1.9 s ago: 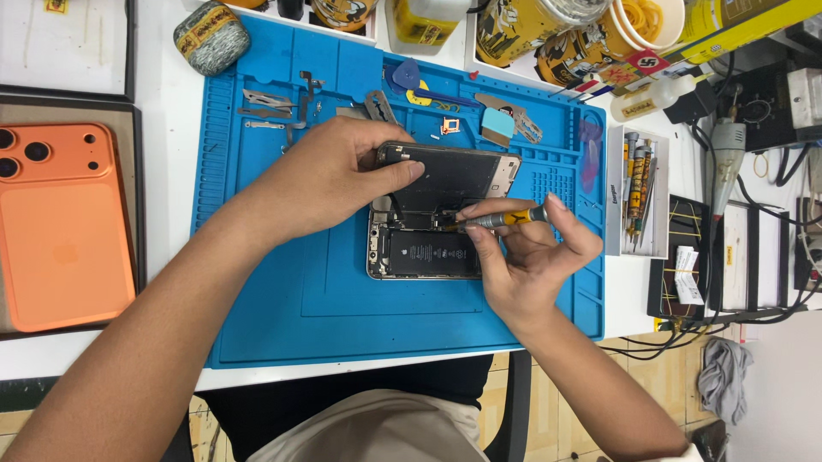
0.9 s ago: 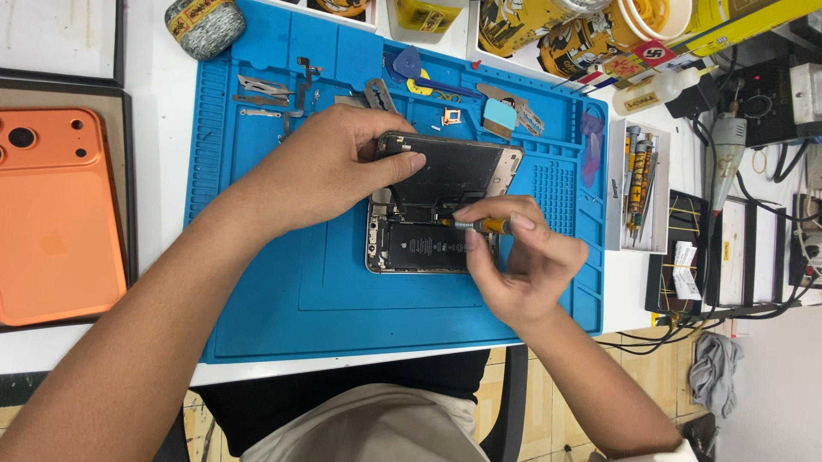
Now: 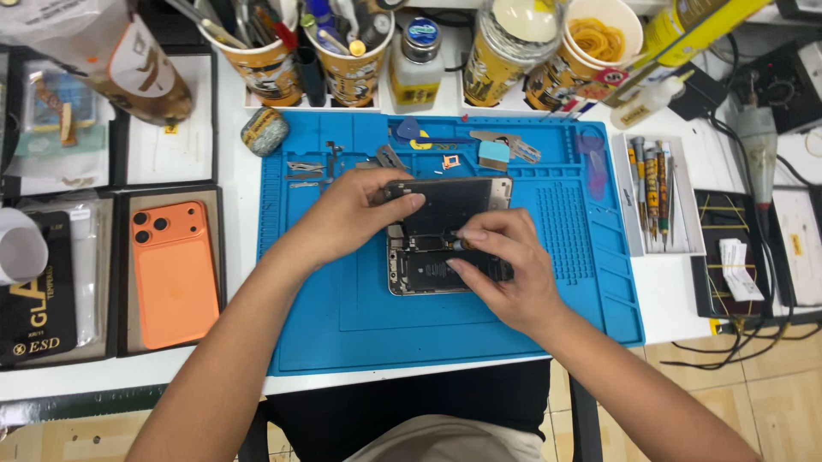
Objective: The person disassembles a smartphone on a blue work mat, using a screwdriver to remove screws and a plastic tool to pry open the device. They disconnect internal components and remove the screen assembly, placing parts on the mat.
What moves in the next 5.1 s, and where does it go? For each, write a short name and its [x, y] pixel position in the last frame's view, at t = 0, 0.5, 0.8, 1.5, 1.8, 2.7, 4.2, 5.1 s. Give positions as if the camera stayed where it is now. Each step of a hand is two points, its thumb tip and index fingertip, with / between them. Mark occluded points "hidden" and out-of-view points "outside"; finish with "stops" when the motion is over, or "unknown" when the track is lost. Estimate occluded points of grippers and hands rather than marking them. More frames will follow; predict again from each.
yellow and silver screwdriver: [462, 240] [469, 241] [492, 240] [618, 255] [596, 244] [592, 252] [641, 183] [641, 183]
right hand: [453, 256]/[467, 235] [460, 250]/[476, 228] [487, 248]/[534, 217] [588, 251]/[586, 231] [589, 240]/[568, 221] [574, 251]/[574, 236] [467, 247]/[468, 244] [488, 248]/[469, 245]

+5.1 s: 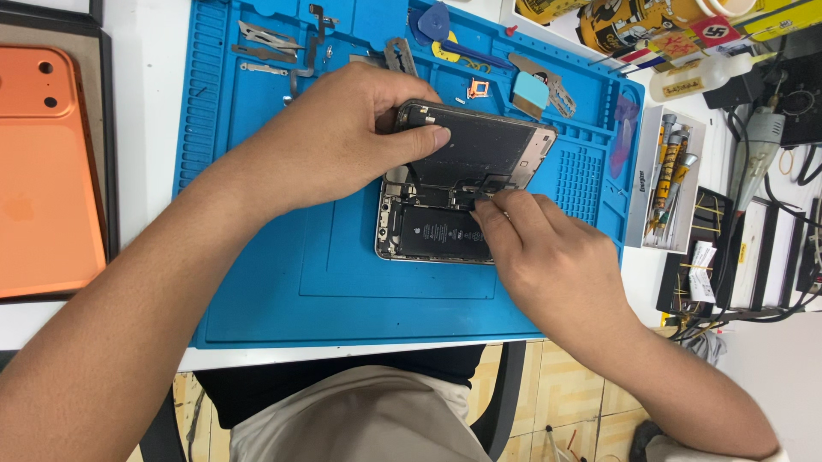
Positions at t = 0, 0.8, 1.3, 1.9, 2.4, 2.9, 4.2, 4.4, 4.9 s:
small metal connector bracket: [473, 212] [525, 230] [555, 202] [588, 171] stops
right hand: [507, 213]/[487, 205] [541, 222]/[542, 221] [622, 168]/[626, 173] [529, 231]/[532, 224] [493, 218]/[494, 208] [490, 213]/[493, 210] [501, 220]/[483, 211] [533, 204]/[468, 203] [521, 199]/[463, 202]

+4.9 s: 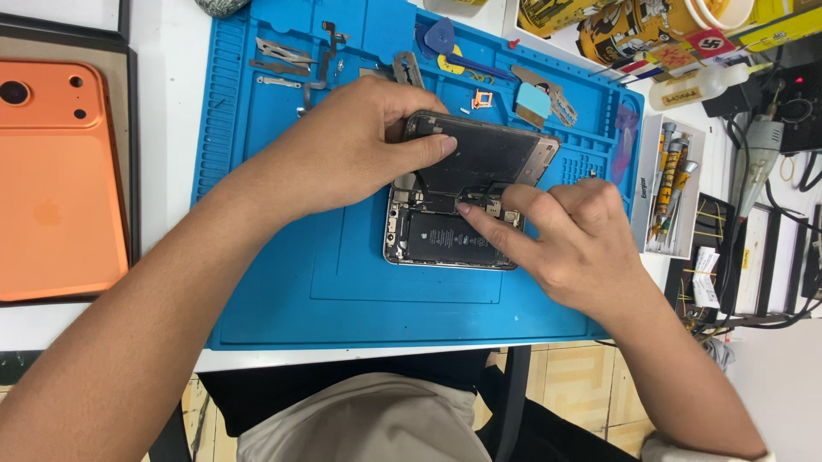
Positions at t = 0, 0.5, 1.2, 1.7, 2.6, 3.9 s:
phone screen assembly: [480, 153] [477, 156] [486, 147] [478, 141] stops
left hand: [456, 145]/[458, 150] [452, 147]/[450, 159] [455, 135]/[446, 152] [453, 136]/[453, 142] [450, 131]/[439, 148] [452, 127]/[456, 118]
right hand: [521, 204]/[465, 207] [496, 205]/[466, 213] [439, 201]/[438, 192] [432, 190]/[434, 194] [431, 195]/[437, 187] [459, 230]/[424, 204]

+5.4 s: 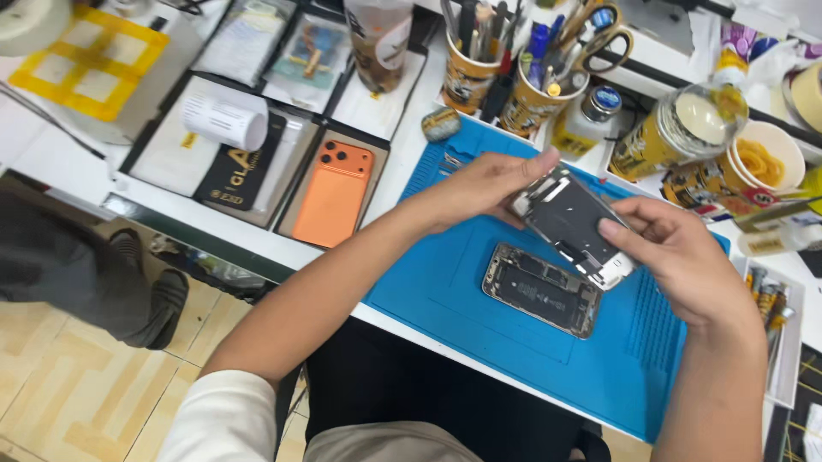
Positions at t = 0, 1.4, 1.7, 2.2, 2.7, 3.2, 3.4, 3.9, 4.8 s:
opened smartphone body with black battery: [541, 290] [541, 290] [541, 290] [541, 290] [541, 290] [533, 283] [539, 283] [593, 192] [603, 206]
phone screen assembly: [574, 227] [506, 226] [370, 196] [275, 149] [262, 157] stops
curled white paper slip: [225, 118] [225, 118] [138, 84] [189, 130] [198, 143] stops
left hand: [552, 162]/[545, 198] [271, 148]/[194, 72] [189, 97]/[101, 51] [206, 131]/[173, 99] [223, 195]/[213, 198] [462, 201]/[446, 172] [541, 71]/[520, 36] [586, 192]/[587, 168] [586, 205]/[597, 180]
right hand: [603, 229]/[599, 224] [530, 237]/[529, 219] [386, 208]/[390, 196] [267, 156]/[299, 146] [299, 169]/[300, 170] [539, 330]/[555, 260] [545, 324]/[555, 251] [613, 201]/[635, 165] [645, 220]/[650, 174]

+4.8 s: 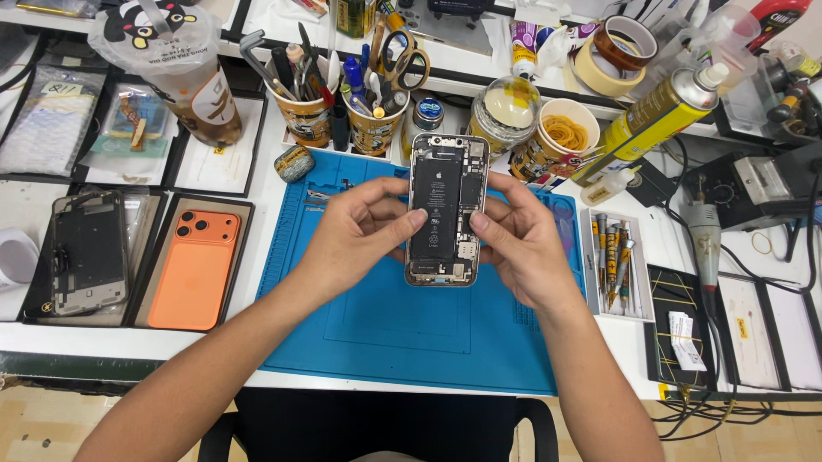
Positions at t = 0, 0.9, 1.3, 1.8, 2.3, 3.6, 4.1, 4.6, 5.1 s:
opened smartphone body with black battery: [446, 210] [447, 210] [450, 211] [457, 214] [417, 225] [407, 227] [409, 231] [401, 230] [400, 230]
left hand: [420, 219]/[427, 192] [417, 221]/[425, 194] [419, 223]/[427, 195] [421, 230]/[431, 200] [380, 176]/[427, 186] [371, 175]/[436, 183] [371, 174]/[438, 185] stops
right hand: [474, 218]/[470, 174] [476, 223]/[474, 173] [479, 226]/[478, 176] [486, 234]/[489, 178] [441, 241]/[452, 173] [512, 184]/[489, 243] [571, 71]/[570, 49] [577, 31]/outside outside

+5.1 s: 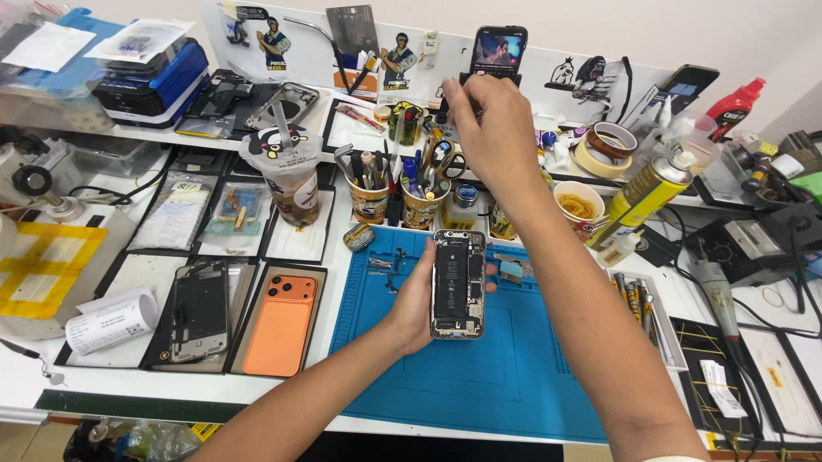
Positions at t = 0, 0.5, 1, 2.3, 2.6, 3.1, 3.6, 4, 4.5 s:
opened smartphone body with black battery: [459, 284] [459, 293] [459, 293] [439, 273] [440, 275] [442, 275] [443, 276] [457, 286] [471, 300]
small white-headed cleaning brush: hidden hidden hidden [479, 340] [438, 358] [449, 347] [495, 325] [479, 342] [523, 359]
left hand: [430, 240]/[485, 248] [439, 246]/[485, 256] [433, 251]/[485, 261] [402, 239]/[443, 212] [400, 240]/[443, 213] [402, 238]/[448, 213] [405, 239]/[452, 219] [425, 242]/[474, 230] [447, 251]/[498, 246]
right hand: [445, 92]/[457, 125] [458, 142]/[454, 132] [685, 141]/[680, 176] [474, 346]/[470, 324] [445, 370]/[433, 352] [468, 360]/[460, 345] [495, 345]/[489, 327] [496, 350]/[480, 333] [515, 366]/[497, 350]

